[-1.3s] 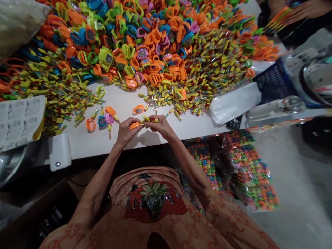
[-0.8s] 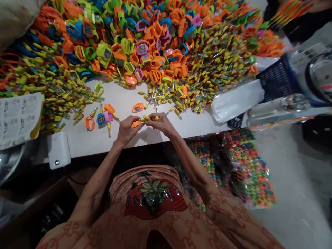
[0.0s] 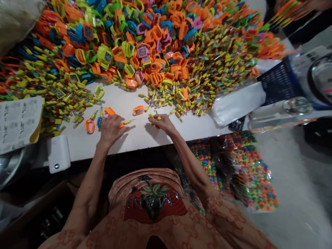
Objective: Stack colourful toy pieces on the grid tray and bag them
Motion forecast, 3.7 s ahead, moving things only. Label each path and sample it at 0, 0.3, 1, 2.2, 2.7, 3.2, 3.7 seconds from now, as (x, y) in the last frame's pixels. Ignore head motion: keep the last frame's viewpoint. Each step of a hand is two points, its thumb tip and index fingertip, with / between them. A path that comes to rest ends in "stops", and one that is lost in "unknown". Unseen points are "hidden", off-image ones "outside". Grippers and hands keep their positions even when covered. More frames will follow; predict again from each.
orange toy watch: (121, 126) (114, 129) stops
orange toy watch: (138, 110) (141, 111) (136, 131) (132, 135) (125, 135) (139, 136) (135, 141)
yellow toy stick: (127, 122) (120, 120) stops
yellow toy stick: (155, 118) (154, 119) (149, 126) (148, 139) (132, 139) (144, 133) (148, 136)
left hand: (129, 125)/(126, 122) (144, 112)/(143, 108) (138, 129)/(138, 131) (143, 139)/(137, 141) (129, 138)/(125, 141) (141, 131)/(132, 139) (140, 127)/(138, 140)
right hand: (148, 119)/(150, 123) (148, 120)/(151, 122) (143, 128)/(144, 128) (145, 137)/(145, 141) (134, 138)/(130, 140) (141, 135)/(140, 134) (144, 138)/(143, 137)

